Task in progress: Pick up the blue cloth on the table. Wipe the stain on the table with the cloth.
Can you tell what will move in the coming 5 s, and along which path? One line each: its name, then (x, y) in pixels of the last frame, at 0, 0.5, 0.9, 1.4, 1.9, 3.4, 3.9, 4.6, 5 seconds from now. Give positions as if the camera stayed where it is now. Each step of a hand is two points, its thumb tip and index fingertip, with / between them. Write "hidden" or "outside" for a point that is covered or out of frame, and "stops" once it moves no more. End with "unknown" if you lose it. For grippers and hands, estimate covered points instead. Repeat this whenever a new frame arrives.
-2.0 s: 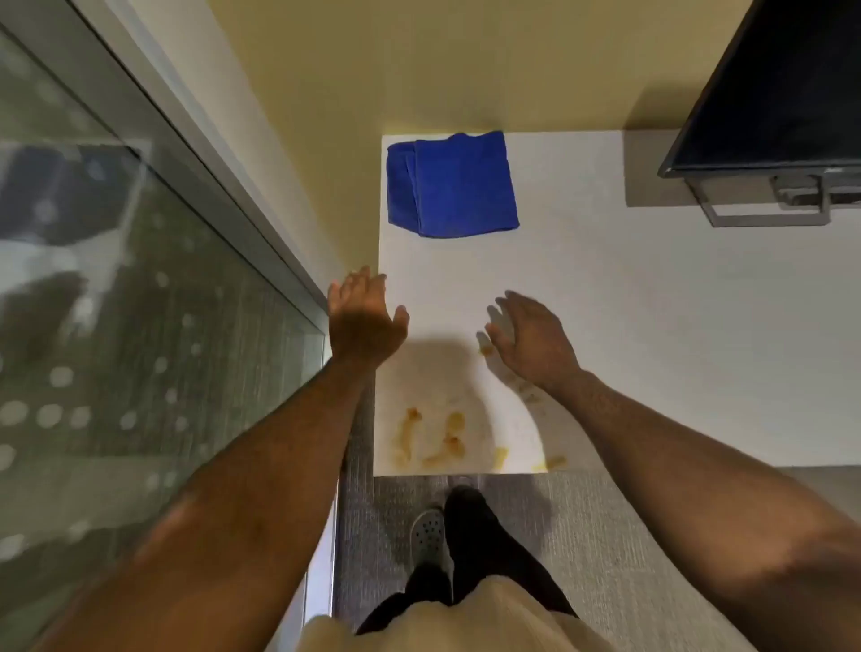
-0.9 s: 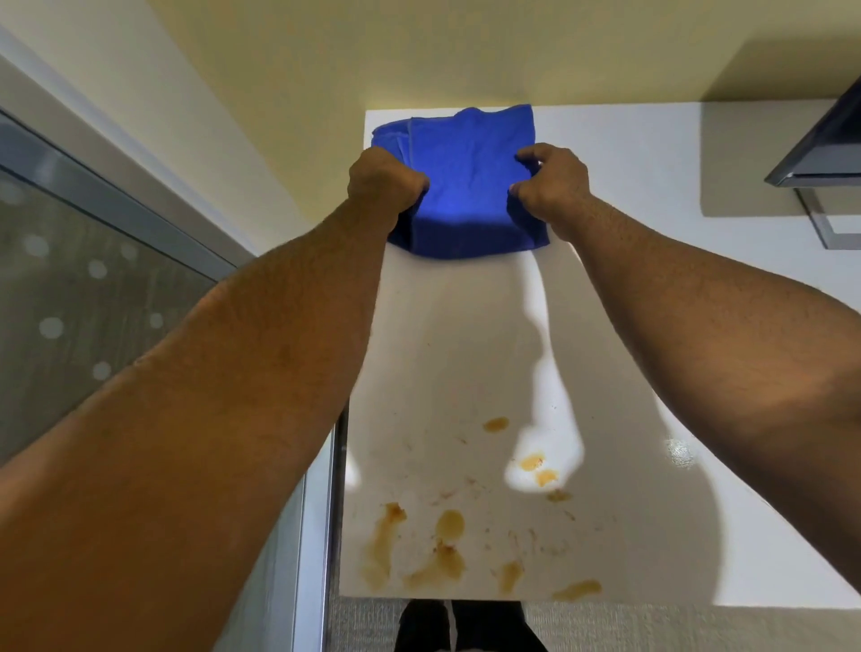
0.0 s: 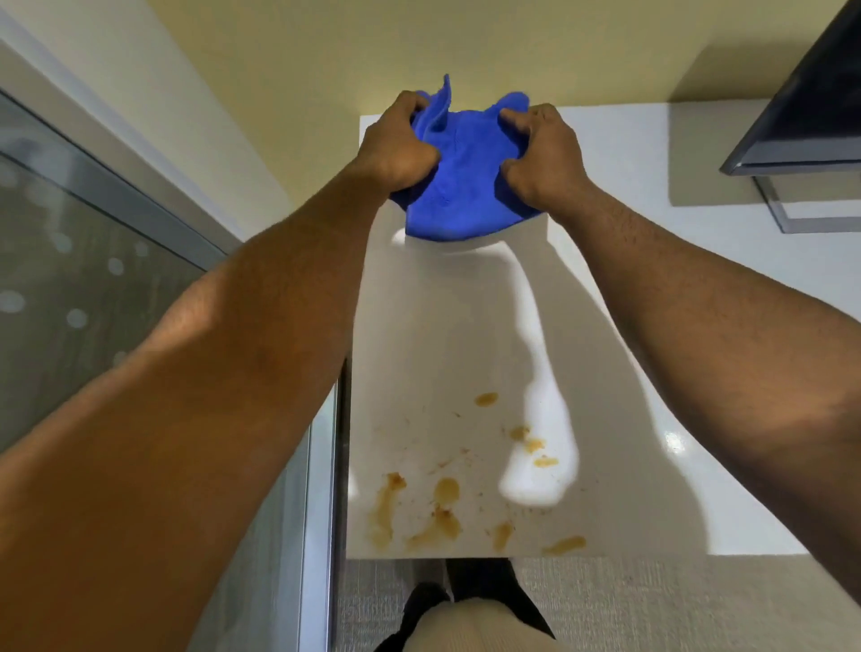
blue cloth: (467, 169) (579, 298) (576, 389) (585, 370) (552, 386) (467, 358) (448, 396) (357, 492) (359, 504)
left hand: (427, 158)/(432, 115) (527, 294)/(519, 233) (472, 348)/(450, 308) (389, 303)/(379, 267) (390, 300)/(381, 262) (376, 283)/(379, 253) (383, 297)/(390, 265) (382, 305)/(390, 264) (384, 296)/(390, 260)
right hand: (515, 160)/(513, 109) (640, 302)/(637, 242) (638, 391)/(661, 353) (544, 359)/(570, 315) (547, 391)/(545, 351) (443, 347)/(439, 310) (432, 391)/(425, 349) (331, 476)/(341, 456) (351, 471)/(342, 450)

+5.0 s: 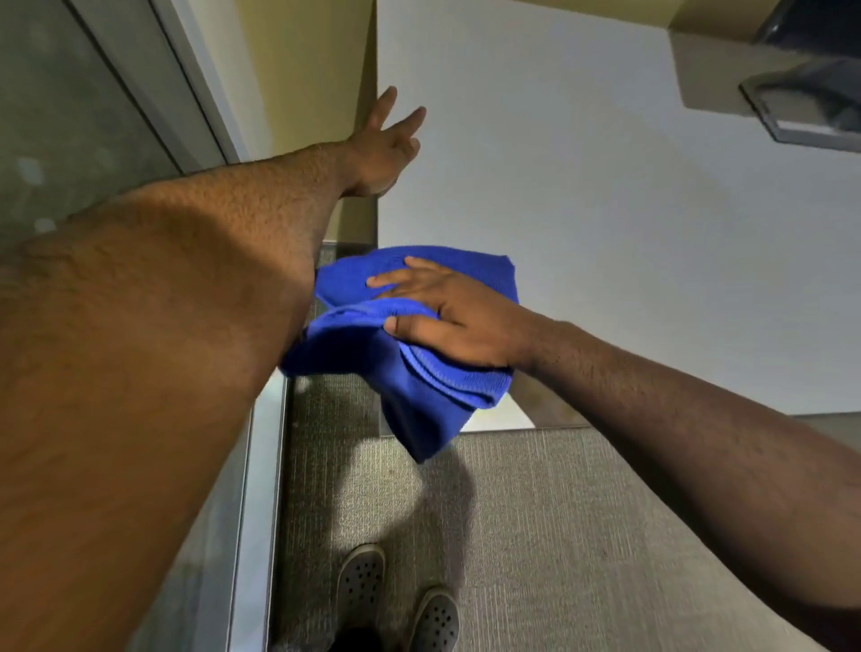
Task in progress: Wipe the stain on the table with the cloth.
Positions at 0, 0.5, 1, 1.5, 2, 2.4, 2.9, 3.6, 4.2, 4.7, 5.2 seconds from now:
blue cloth: (414, 336) (686, 297) (588, 318) (709, 370) (472, 379) (409, 394) (447, 422) (686, 373) (593, 323) (594, 297) (617, 262)
left hand: (415, 143)/(419, 109) (431, 150)/(411, 114) (440, 180)/(409, 146) (433, 179)/(399, 148) (431, 171)/(420, 147) (429, 180)/(418, 145) (429, 185)/(421, 144) (429, 182)/(411, 146) (434, 183)/(420, 147) (434, 182)/(423, 136) (516, 206)/(480, 178)
right hand: (388, 319)/(371, 302) (695, 277)/(681, 287) (573, 305)/(573, 269) (689, 359)/(694, 330) (447, 377)/(437, 335) (340, 425)/(360, 415) (449, 490)/(429, 478) (688, 374)/(670, 325) (538, 313)/(579, 262) (530, 280)/(600, 241) (552, 219)/(651, 220)

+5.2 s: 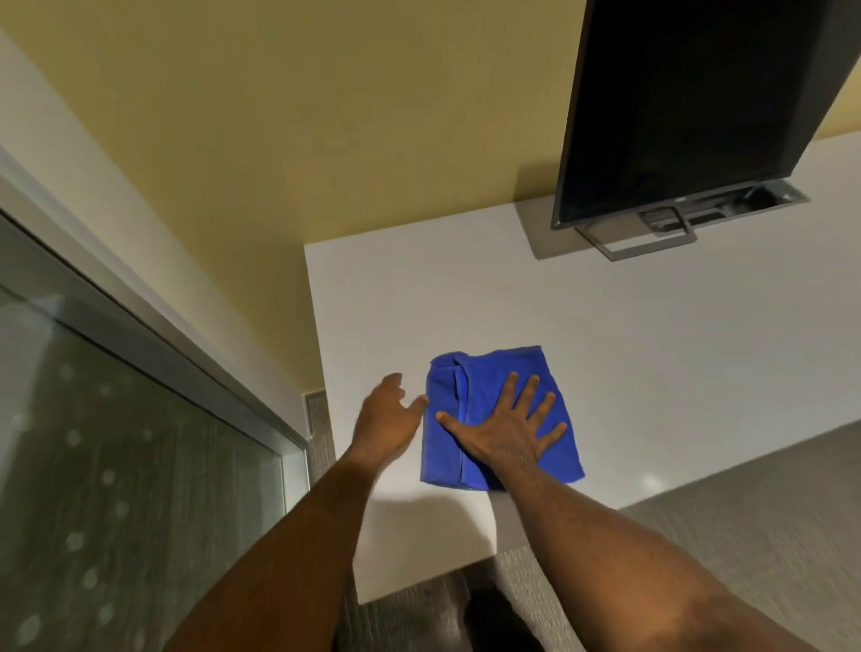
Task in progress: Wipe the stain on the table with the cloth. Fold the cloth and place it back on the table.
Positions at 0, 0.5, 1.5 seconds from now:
blue cloth: (498, 418) (510, 386) (467, 332)
left hand: (421, 396)/(396, 375) (454, 372)/(442, 373) (417, 321)/(396, 316)
right hand: (440, 409)/(519, 373) (468, 371)/(511, 339) (492, 288)/(501, 276)

